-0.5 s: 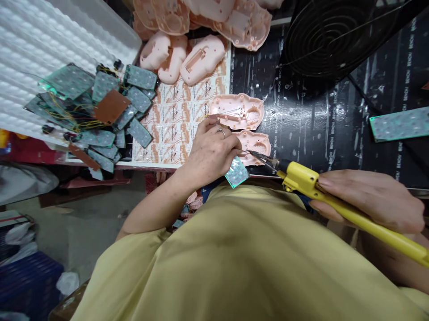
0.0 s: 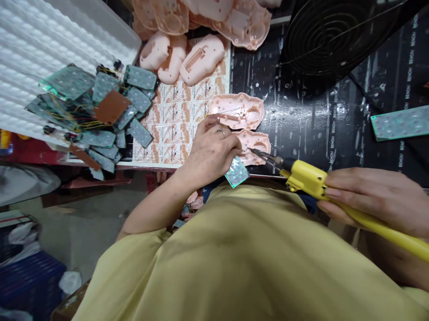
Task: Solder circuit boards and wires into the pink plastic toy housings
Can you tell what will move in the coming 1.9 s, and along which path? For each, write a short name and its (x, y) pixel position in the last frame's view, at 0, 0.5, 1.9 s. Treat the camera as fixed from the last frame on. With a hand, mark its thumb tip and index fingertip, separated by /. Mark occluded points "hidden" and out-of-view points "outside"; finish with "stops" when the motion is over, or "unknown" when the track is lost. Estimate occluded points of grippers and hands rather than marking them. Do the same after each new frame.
yellow soldering gun: (320, 186) (319, 185) (340, 154)
right hand: (319, 201)/(323, 199) (314, 195)/(327, 181) (320, 171)/(353, 149)

